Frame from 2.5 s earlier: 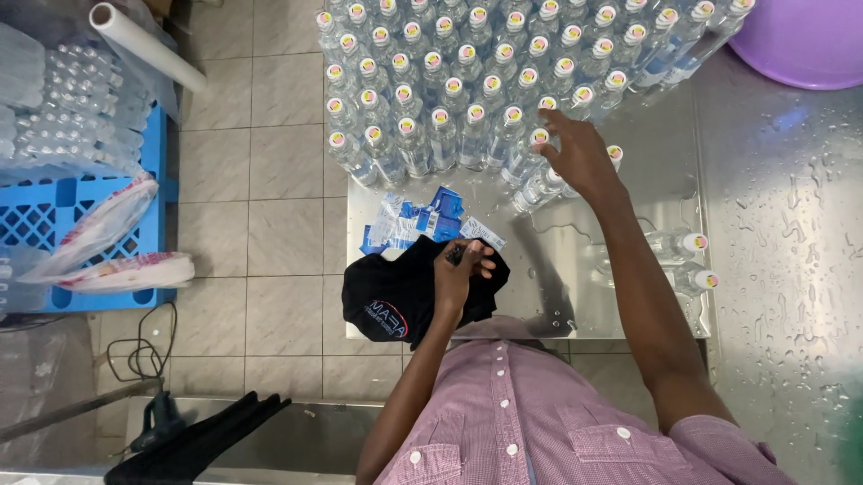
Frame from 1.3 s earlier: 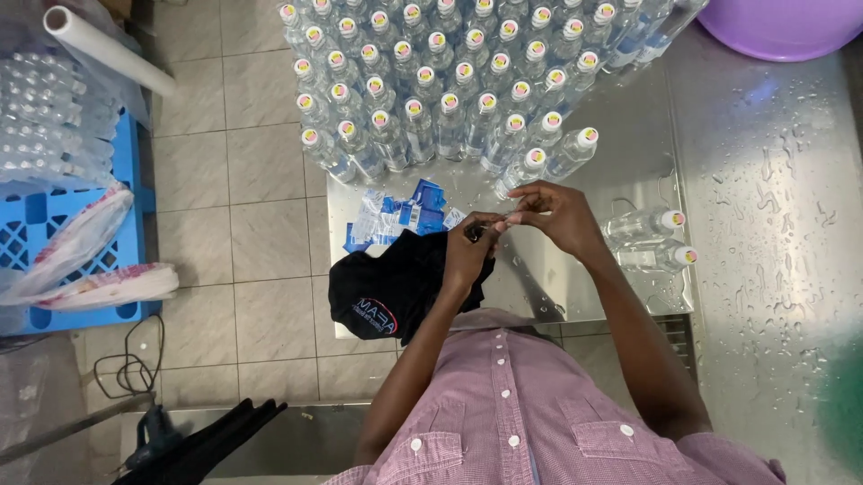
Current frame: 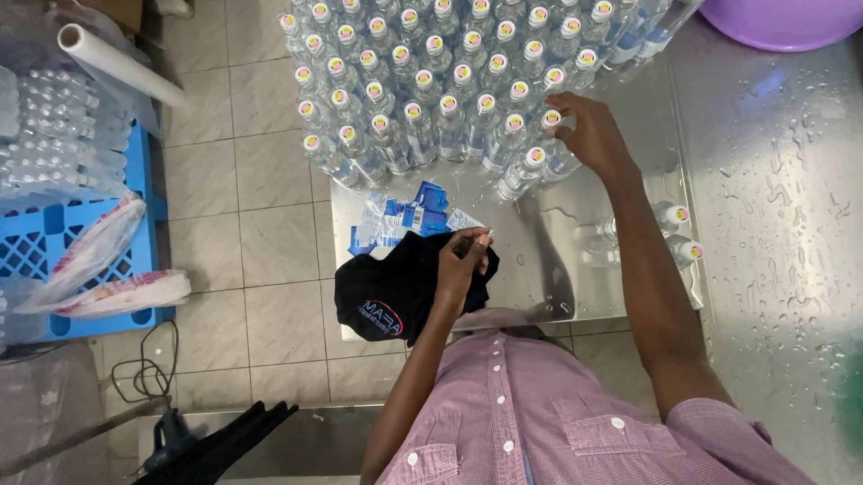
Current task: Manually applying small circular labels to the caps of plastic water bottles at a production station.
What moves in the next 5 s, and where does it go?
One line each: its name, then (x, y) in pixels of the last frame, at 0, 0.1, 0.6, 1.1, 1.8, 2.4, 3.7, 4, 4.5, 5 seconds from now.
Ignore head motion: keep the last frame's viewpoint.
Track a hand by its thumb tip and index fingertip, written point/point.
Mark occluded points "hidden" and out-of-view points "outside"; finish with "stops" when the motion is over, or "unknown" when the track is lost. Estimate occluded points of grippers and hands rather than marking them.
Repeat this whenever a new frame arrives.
bunch of clear plastic cap seals: (465, 245) (470, 249) (492, 245) (501, 230) (499, 234) (477, 237) (486, 226) (462, 235) (453, 238) (491, 241)
left hand: (486, 235)/(489, 232) (482, 239)/(492, 229) (501, 228)/(514, 218) (511, 230)/(520, 222) (516, 228)/(521, 231) (484, 229)/(495, 229) (501, 219)/(507, 211) (477, 224)/(485, 219) (463, 228)/(474, 221) (489, 231)/(506, 229)
right hand: (553, 132)/(547, 102) (553, 135)/(548, 105) (516, 240)/(514, 208) (528, 228)/(528, 205) (536, 223)/(539, 201) (595, 117)/(589, 106) (523, 200)/(531, 179) (543, 138)/(545, 124) (524, 164)/(537, 144) (527, 202)/(542, 177)

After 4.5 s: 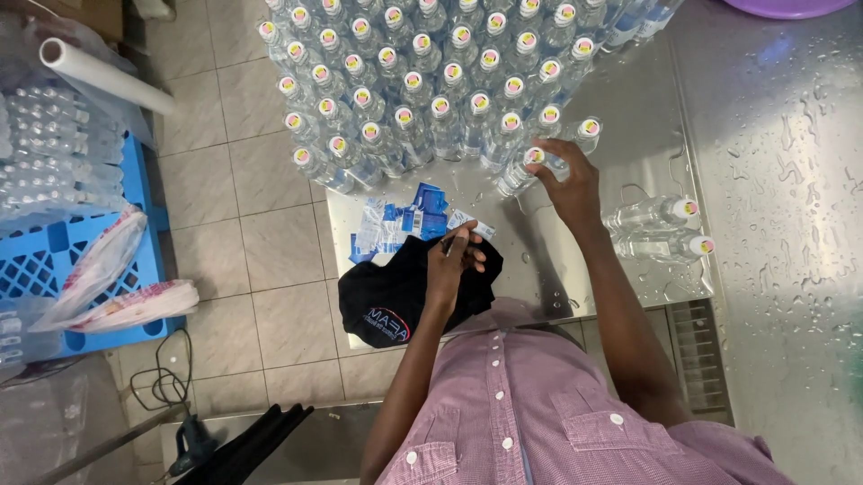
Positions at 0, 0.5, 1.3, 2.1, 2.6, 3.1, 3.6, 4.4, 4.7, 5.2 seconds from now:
bunch of clear plastic cap seals: (454, 244) (493, 245) (601, 259) (595, 253) (586, 246) (584, 258) (523, 261) hidden hidden hidden
blue and white sleeve label: hidden hidden hidden hidden hidden hidden hidden (407, 220) (398, 216) (496, 245)
left hand: (464, 233)/(475, 224) (492, 236)/(508, 232) (616, 259)/(614, 273) (605, 244)/(609, 249) (615, 248)/(603, 252) (594, 241)/(604, 255) (528, 247)/(541, 252) (418, 223)/(399, 225) (411, 217)/(402, 220) (500, 257)/(493, 252)
right hand: (524, 165)/(537, 143) (529, 205)/(543, 179) (630, 262)/(633, 238) (686, 218)/(706, 192) (631, 268)/(647, 229) (702, 253)/(718, 239) (719, 249)/(721, 234) (702, 267)/(752, 249) (692, 303)/(725, 288) (527, 287)/(541, 252)

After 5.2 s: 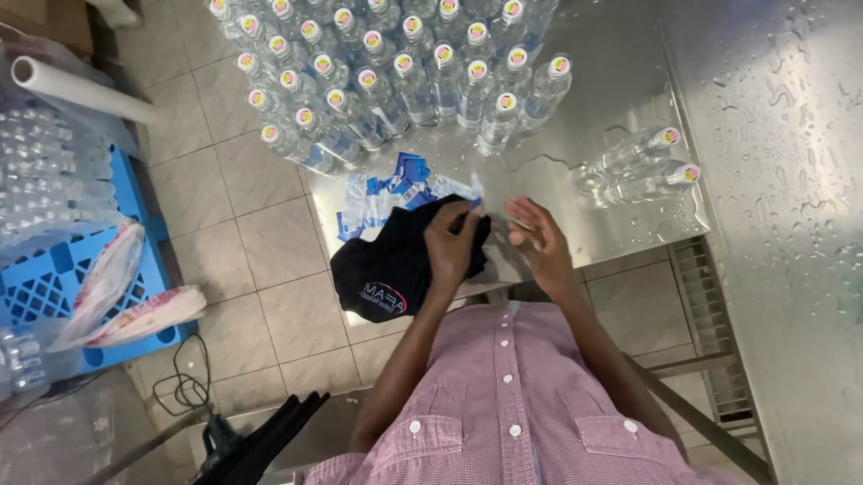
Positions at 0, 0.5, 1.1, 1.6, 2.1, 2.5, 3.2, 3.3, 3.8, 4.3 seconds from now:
bunch of clear plastic cap seals: hidden hidden (643, 206) (621, 152) (598, 153) (611, 163) hidden hidden hidden hidden
clear water bottle with stickered cap: (636, 151) (636, 151) (636, 151) (636, 151) (636, 151) (636, 151) (643, 142) (640, 131) stops
blue and white sleeve label: (476, 197) (605, 237) (713, 224) (707, 139) (678, 131) (696, 127) (650, 141) (644, 132) (632, 136) (625, 140)
left hand: (481, 208)/(474, 205) (578, 214)/(566, 192) (679, 212)/(683, 207) (651, 148)/(658, 137) (619, 145)/(626, 134) (643, 150)/(630, 131) (630, 162)/(620, 129) (627, 153)/(617, 120) (606, 159)/(603, 128) (542, 205)/(534, 184)
right hand: (509, 231)/(520, 196) (611, 228)/(625, 211) (711, 208)/(711, 197) (725, 132)/(731, 118) (697, 125)/(698, 115) (700, 118)/(702, 110) (664, 153)/(665, 125) (662, 141)/(663, 111) (648, 151)/(646, 104) (622, 160)/(629, 129)

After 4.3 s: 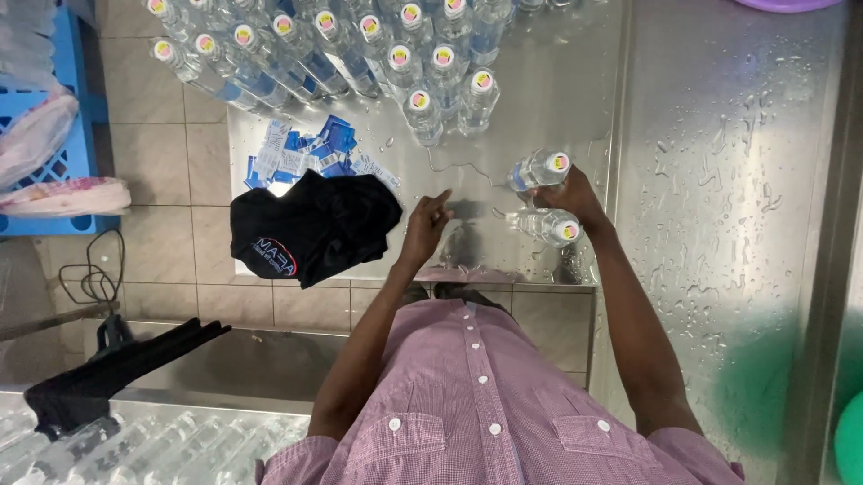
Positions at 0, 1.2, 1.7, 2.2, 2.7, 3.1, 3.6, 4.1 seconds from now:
bunch of clear plastic cap seals: hidden hidden hidden (370, 230) (413, 235) (471, 249) (517, 238) (530, 260)
clear water bottle with stickered cap: (539, 171) (522, 35) stops
blue and white sleeve label: (526, 176) (516, 52) stops
blue and white sleeve label: hidden (269, 165) (266, 165) (391, 194) (452, 260) (513, 273) (564, 291) (562, 305)
left hand: (450, 213)/(449, 190) (286, 169)/(279, 156) (262, 167)/(261, 166) (397, 225)/(395, 227) (449, 247)/(449, 235) (512, 278)/(510, 251) (545, 243)/(541, 257) (559, 287)/(557, 282)
right hand: (522, 195)/(542, 166) (524, 76)/(549, 22) (561, 280)/(566, 254) (391, 214)/(399, 200) (454, 262)/(473, 238) (523, 280)/(544, 266) (580, 278)/(586, 263) (579, 296)/(574, 284)

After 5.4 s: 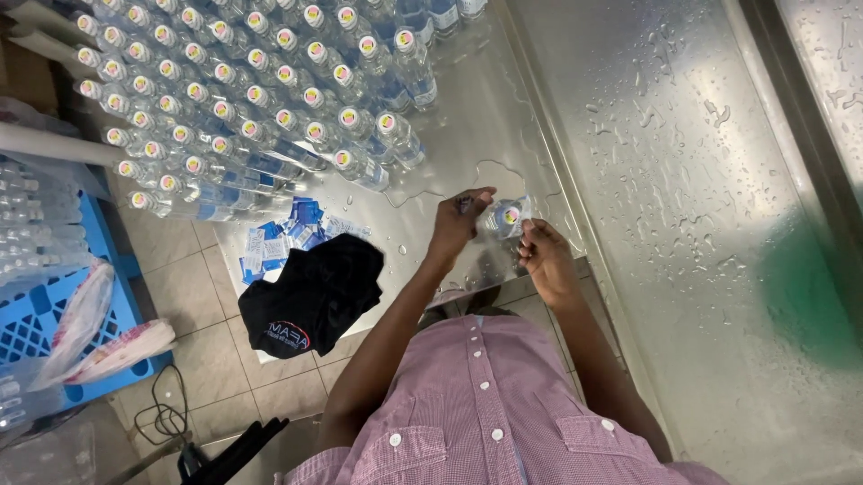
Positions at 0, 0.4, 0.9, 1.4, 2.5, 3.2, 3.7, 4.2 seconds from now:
bunch of clear plastic cap seals: (465, 203) (469, 239) (467, 230) (444, 243) (226, 309) (253, 253) hidden hidden
left hand: (491, 193)/(495, 191) (493, 227)/(497, 209) (484, 213)/(494, 202) (455, 227)/(463, 219) (212, 295)/(237, 270) (139, 263)/(169, 238) outside/(4, 153) outside
right hand: (527, 227)/(524, 227) (518, 235)/(549, 205) (511, 243)/(521, 188) (498, 241)/(507, 214) (353, 219)/(353, 213) (259, 255)/(258, 251) (88, 169)/(107, 177) outside

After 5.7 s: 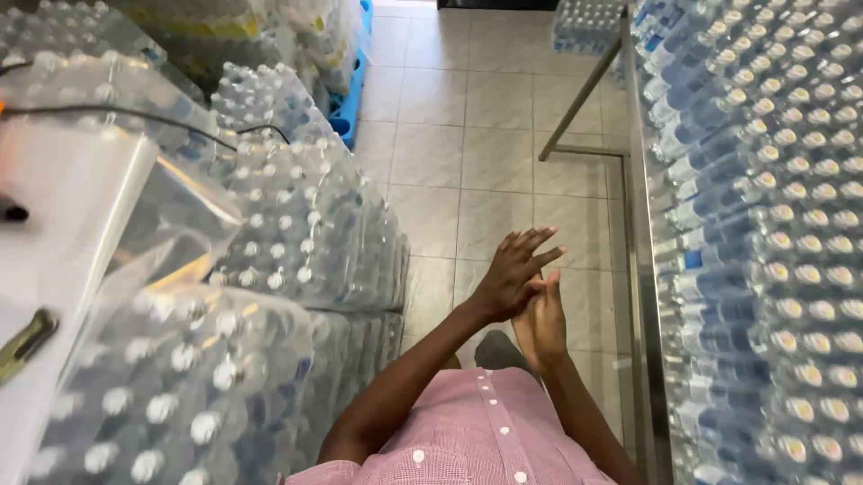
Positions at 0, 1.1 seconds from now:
left hand: (550, 291)/(563, 247) (332, 22)/(340, 25)
right hand: (562, 270)/(518, 245) (325, 27)/(318, 41)

